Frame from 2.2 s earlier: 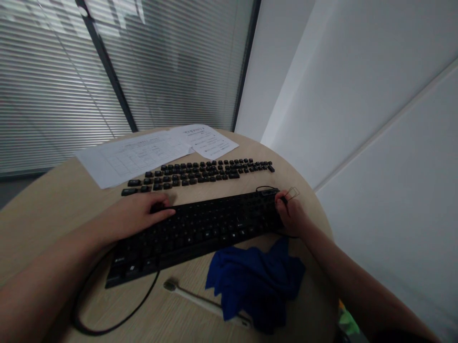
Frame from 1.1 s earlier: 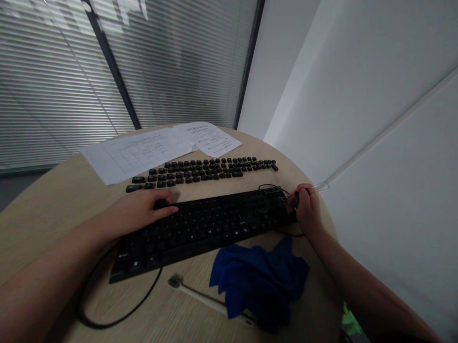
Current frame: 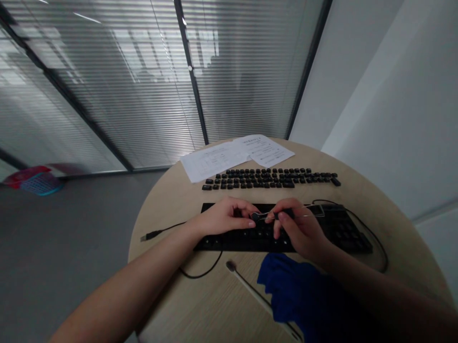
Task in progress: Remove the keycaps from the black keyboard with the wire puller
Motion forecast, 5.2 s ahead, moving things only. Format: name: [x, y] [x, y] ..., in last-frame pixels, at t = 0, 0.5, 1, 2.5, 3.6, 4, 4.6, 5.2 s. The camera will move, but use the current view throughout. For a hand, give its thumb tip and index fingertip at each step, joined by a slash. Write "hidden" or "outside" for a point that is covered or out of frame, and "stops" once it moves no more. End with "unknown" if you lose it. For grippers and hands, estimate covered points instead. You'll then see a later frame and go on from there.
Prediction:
wire keycap puller: [283, 214] [282, 233] [273, 237] hidden [372, 213] [364, 216] [361, 208] [360, 208]
black keycap: [255, 217] [251, 211] [259, 226] [302, 180] hidden hidden hidden hidden
left hand: [256, 227]/[260, 218] [253, 221]/[252, 216] [257, 230]/[260, 228] [242, 208]/[245, 210] [243, 209]/[247, 202] stops
right hand: [277, 214]/[272, 216] [276, 236]/[265, 233] [267, 226]/[255, 218] [303, 182]/[300, 180] [372, 200]/[362, 208] [364, 204]/[356, 210] [356, 205]/[348, 211] [355, 204]/[348, 212]

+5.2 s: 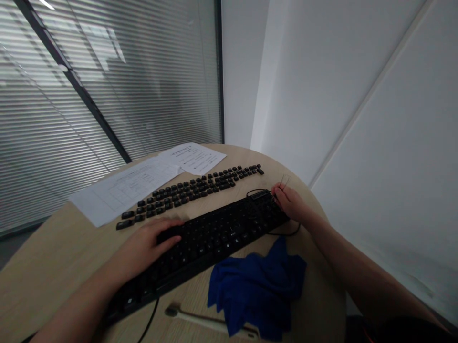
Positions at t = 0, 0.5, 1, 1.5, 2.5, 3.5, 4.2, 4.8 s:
wire keycap puller: [278, 191] [276, 194] [277, 199] [281, 200] [286, 198] [216, 229] [216, 241] [223, 230]
black keycap: hidden hidden hidden hidden [276, 211] [192, 243] [187, 238] [189, 233]
left hand: [181, 235]/[184, 224] [181, 236]/[185, 225] [182, 235]/[186, 223] [183, 235]/[187, 224] [182, 235]/[186, 225] [193, 248]/[199, 238] [191, 241]/[191, 240] [187, 242]/[193, 228]
right hand: [274, 190]/[272, 198] [272, 193]/[273, 201] [272, 200]/[271, 204] [274, 202]/[273, 205] [283, 192]/[281, 196] [210, 232]/[206, 239] [213, 241]/[203, 253] [216, 232]/[204, 229]

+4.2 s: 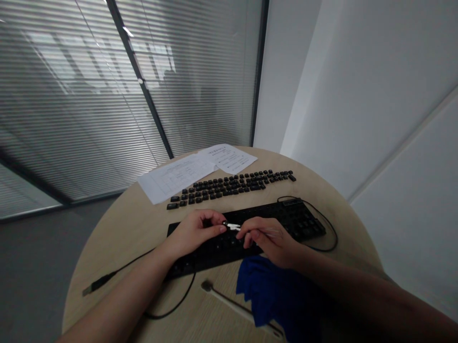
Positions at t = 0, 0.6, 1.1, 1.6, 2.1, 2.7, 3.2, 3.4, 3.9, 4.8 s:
wire keycap puller: [252, 232] [257, 223] [251, 248] [294, 209] hidden hidden [324, 195] [323, 196] [320, 201] [322, 205]
black keycap: [225, 224] [225, 220] [233, 237] [260, 199] [270, 183] hidden hidden hidden hidden hidden
left hand: [227, 228]/[225, 227] [224, 227]/[228, 218] [234, 239]/[241, 229] [220, 222]/[219, 224] [206, 213]/[207, 219] [206, 215]/[209, 218] [213, 221]/[217, 216] [216, 225]/[219, 215] [220, 231]/[224, 211] [220, 232]/[224, 213]
right hand: [250, 231]/[238, 240] [251, 224]/[239, 220] [238, 239]/[236, 237] [261, 201]/[258, 198] [272, 187]/[269, 184] [280, 175]/[278, 177] [323, 191]/[323, 195] [317, 194]/[317, 196] [313, 196]/[316, 202] [318, 201]/[316, 205]

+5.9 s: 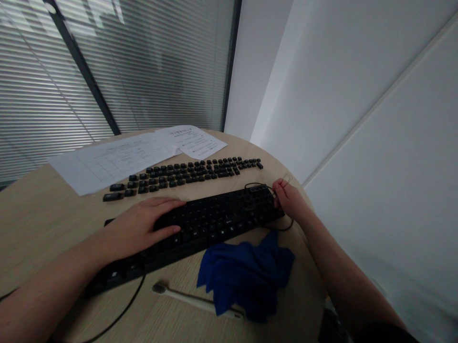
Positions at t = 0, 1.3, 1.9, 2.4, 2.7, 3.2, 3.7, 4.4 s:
wire keycap puller: [278, 191] [286, 191] [215, 208] [207, 222] [211, 226] [206, 225] [207, 222] [206, 237]
black keycap: hidden [274, 208] [184, 214] [176, 218] [177, 215] [177, 211] [176, 207] [186, 227]
left hand: [179, 227]/[187, 205] [179, 227]/[187, 206] [180, 220]/[190, 207] [179, 225]/[180, 218] [179, 222]/[178, 215] [176, 220]/[176, 214] [174, 213]/[172, 207] [189, 232]/[193, 228]
right hand: [273, 186]/[275, 193] [289, 181]/[280, 189] [217, 205]/[206, 212] [209, 229]/[198, 233] [207, 231]/[196, 234] [202, 232]/[189, 231] [204, 233]/[190, 231] [193, 233]/[182, 219]

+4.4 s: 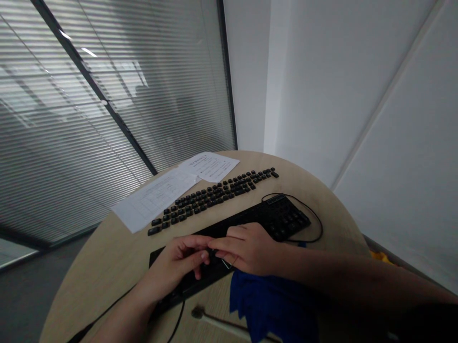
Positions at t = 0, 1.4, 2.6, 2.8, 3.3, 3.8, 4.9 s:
wire keycap puller: [229, 259] hidden [283, 172] [256, 191] [176, 272] [177, 272] [178, 278]
black keycap: [210, 252] [260, 184] hidden hidden hidden hidden hidden
left hand: [213, 256]/[218, 251] [176, 227]/[178, 229] [168, 251]/[162, 255] [170, 258]/[165, 258] [178, 261]/[175, 258] [179, 262]/[177, 259] [179, 262]/[179, 257]
right hand: [217, 256]/[206, 245] [263, 186]/[259, 184] [283, 156]/[275, 169] [246, 177]/[251, 189] [166, 265]/[173, 271] [167, 276]/[176, 284] [166, 293]/[170, 295]

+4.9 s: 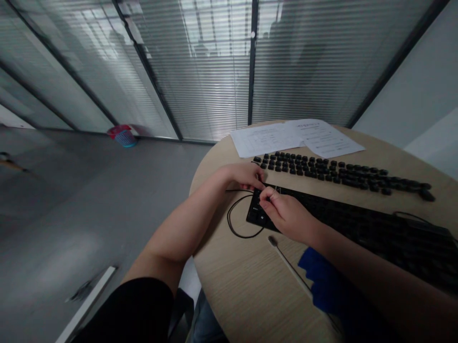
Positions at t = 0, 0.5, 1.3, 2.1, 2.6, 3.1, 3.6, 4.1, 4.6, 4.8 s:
wire keycap puller: [270, 200] [266, 198] [273, 199] [272, 200] [270, 200] [269, 200] [271, 201] [272, 202] [277, 199] [292, 191]
left hand: [263, 191]/[262, 188] [263, 191]/[260, 187] [263, 191]/[259, 188] [264, 191]/[260, 190] [252, 201]/[256, 200] [253, 209]/[254, 209] [254, 209]/[255, 209] [254, 211]/[255, 209] [255, 211]/[254, 211] [254, 206]/[252, 207]
right hand: [260, 202]/[260, 206] [258, 201]/[257, 204] [266, 199]/[263, 203] [267, 201]/[264, 205] [262, 201]/[260, 207] [262, 196]/[262, 205] [265, 202]/[263, 208] [266, 205]/[264, 210] [274, 194]/[273, 202] [299, 180]/[290, 191]

